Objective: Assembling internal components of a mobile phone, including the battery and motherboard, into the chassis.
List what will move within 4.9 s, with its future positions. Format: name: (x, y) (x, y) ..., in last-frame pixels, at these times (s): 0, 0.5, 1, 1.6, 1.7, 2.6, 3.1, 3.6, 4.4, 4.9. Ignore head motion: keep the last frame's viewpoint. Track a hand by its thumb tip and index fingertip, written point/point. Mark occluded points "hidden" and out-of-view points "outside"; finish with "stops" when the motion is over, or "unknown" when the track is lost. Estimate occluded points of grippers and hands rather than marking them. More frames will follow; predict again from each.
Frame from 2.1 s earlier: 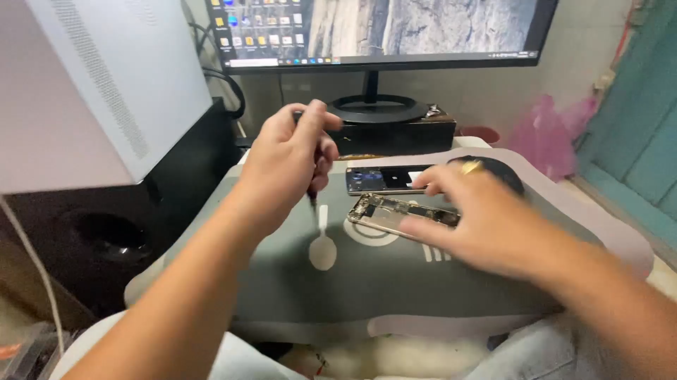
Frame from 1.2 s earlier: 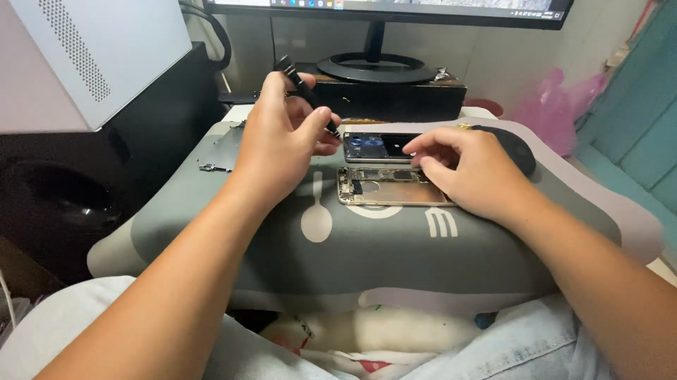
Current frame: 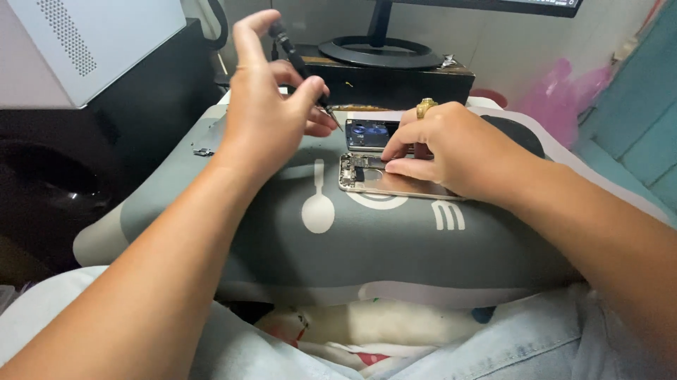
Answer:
black precision screwdriver: (301, 71) (297, 73) (286, 67) (286, 75) (291, 76) (323, 151) stops
left hand: (316, 84)/(279, 19) (306, 88)/(274, 22) (294, 75)/(259, 11) (289, 85)/(278, 6) (296, 92)/(292, 16) (361, 186)/(344, 186) (357, 188)/(345, 186) (353, 185)/(343, 186) (353, 185)/(341, 185) (350, 180)/(341, 181)
right hand: (390, 167)/(387, 165) (356, 178)/(354, 182) (386, 168)/(384, 158) (386, 165)/(358, 158) (387, 162)/(346, 163) (395, 174)/(391, 167) (398, 170)/(400, 170) (396, 170)/(396, 169) (418, 179)/(417, 160) (426, 157)/(424, 162)

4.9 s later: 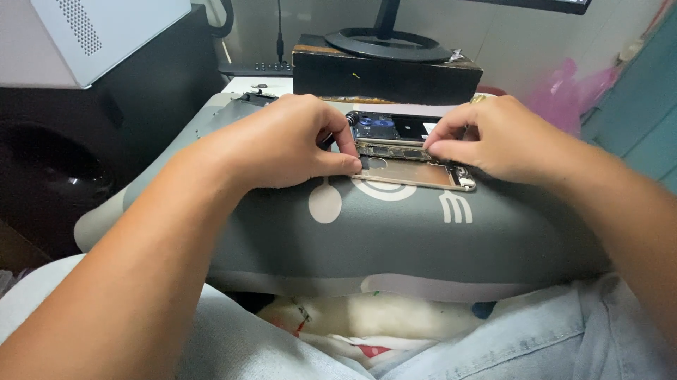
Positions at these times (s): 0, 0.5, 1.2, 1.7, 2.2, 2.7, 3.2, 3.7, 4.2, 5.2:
black precision screwdriver: (328, 138) (327, 139) (326, 139) (324, 139) (321, 137) (320, 136) (320, 140) (317, 128) (308, 69) (310, 80)
gold phone chassis: (408, 170) (408, 171) (407, 170) (406, 168) (379, 168) (396, 167) (403, 169) (406, 174) (405, 175) (391, 168)
narrow phone motherboard: (395, 152) (394, 153) (395, 150) (394, 151) (383, 150) (378, 147) (376, 150) (378, 156) (390, 157) (387, 146)
left hand: (357, 169)/(347, 171) (358, 171)/(344, 172) (358, 170)/(345, 169) (355, 166)/(344, 169) (349, 162)/(341, 166) (351, 165)/(341, 167) (345, 161)/(341, 167) (322, 116)/(345, 137) (326, 86)/(299, 12) (327, 83)/(299, 24)
right hand: (433, 150)/(430, 155) (441, 163)/(426, 155) (441, 163)/(438, 163) (444, 159)/(443, 165) (367, 167)/(348, 153) (392, 157)/(391, 152) (395, 157)/(396, 158) (393, 164)/(401, 168) (425, 168)/(415, 151) (419, 201)/(425, 147)

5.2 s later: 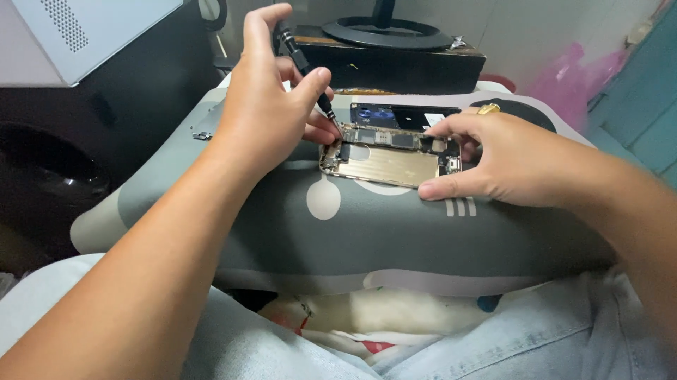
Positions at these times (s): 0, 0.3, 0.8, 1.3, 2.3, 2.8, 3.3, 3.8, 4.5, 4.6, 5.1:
black precision screwdriver: (306, 72) (310, 82) (310, 84) (339, 48) (396, 78) (394, 77) (393, 79) (316, 50) (240, 39) (221, 29) (197, 14)
gold phone chassis: (391, 161) (390, 170) (394, 165) (394, 166) (390, 176) (392, 175) (392, 175) (389, 171) stops
narrow phone motherboard: (387, 138) (381, 150) (387, 142) (389, 139) (390, 155) (391, 156) (393, 155) (380, 153) (362, 147) (365, 140) (340, 77)
left hand: (323, 74)/(292, 13) (325, 86)/(295, 29) (324, 85)/(298, 35) (360, 54)/outside (383, 92)/(416, 16) (397, 99)/(413, 12) (394, 104)/(413, 11) (334, 62)/outside (257, 41)/(239, 39) (229, 22)/(214, 25) (201, 9)/(193, 5)
right hand: (420, 195)/(427, 139) (420, 155)/(421, 162) (434, 123)/(436, 142) (437, 121)/(439, 138) (420, 137)/(419, 152) (419, 136)/(419, 155) (421, 136)/(423, 157) (411, 141)/(407, 152) (382, 137)/(383, 144) (387, 122)/(391, 135) (354, 60)/(353, 75)

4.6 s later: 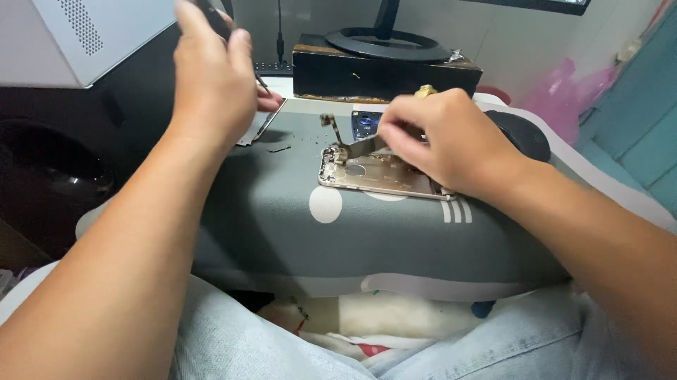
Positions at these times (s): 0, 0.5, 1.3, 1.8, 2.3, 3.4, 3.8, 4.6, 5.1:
black precision screwdriver: (230, 37) (207, 23) (301, 67) (316, 86) (320, 85) (342, 87) (340, 85) (264, 51) (274, 65)
narrow phone motherboard: (366, 147) (340, 85) (340, 105) stops
left hand: (237, 31)/(223, 33) (212, 19)/(203, 14) (313, 78)/(291, 9) (326, 97)/(312, 31) (325, 96)/(316, 33) (336, 95)/(359, 26) (336, 97)/(353, 27) (286, 65)/(272, 55) (289, 67)/(272, 66)
right hand: (386, 130)/(390, 143) (355, 69)/(354, 84) (363, 142)/(362, 138) (389, 188)/(381, 162) stops

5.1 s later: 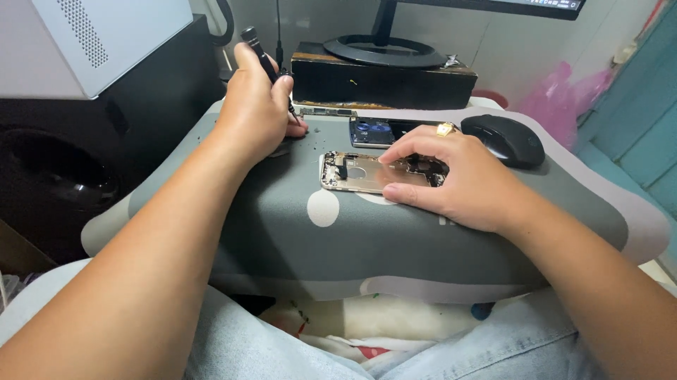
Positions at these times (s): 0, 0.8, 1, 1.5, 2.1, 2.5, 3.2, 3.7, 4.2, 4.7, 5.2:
black precision screwdriver: (272, 74) (237, 58) (237, 58) (245, 60) (256, 61) (299, 95) (343, 160) (344, 159) (365, 160) stops
gold phone chassis: (383, 173) (384, 175) (384, 175) (369, 176) (377, 179) (399, 191) (406, 194) stops
left hand: (286, 76)/(270, 75) (254, 54)/(235, 54) (252, 56)/(236, 56) (260, 60)/(246, 58) (279, 67)/(263, 63) (312, 82)/(294, 90) (352, 160)/(355, 165) (355, 158)/(354, 164) (352, 155)/(352, 163) stops
right hand: (386, 192)/(381, 168) (310, 133)/(312, 132) (313, 128)/(316, 125) (333, 180)/(344, 177) (353, 151)/(364, 163) (400, 164)/(403, 175) (413, 165)/(397, 168) (414, 165)/(398, 170) (415, 166)/(400, 161) stops

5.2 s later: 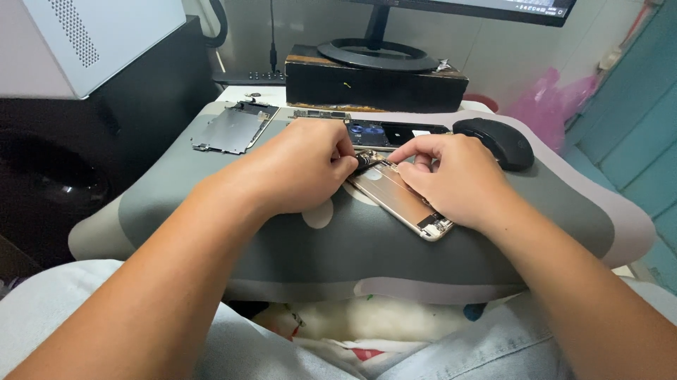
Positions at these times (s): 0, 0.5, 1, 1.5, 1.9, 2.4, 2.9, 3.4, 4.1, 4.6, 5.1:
black precision screwdriver: (360, 161) (360, 162) (362, 161) (361, 160) (361, 160) (362, 160) (366, 163) (353, 159) (351, 160) (365, 164) (280, 132)
left hand: (343, 157)/(346, 166) (345, 161)/(344, 165) (346, 156)/(343, 164) (346, 156)/(343, 163) (345, 156)/(343, 163) (343, 155)/(340, 163) (348, 154)/(349, 160) (355, 158)/(353, 153) (355, 153)/(351, 156) (354, 161)/(354, 160) (271, 121)/(283, 122)

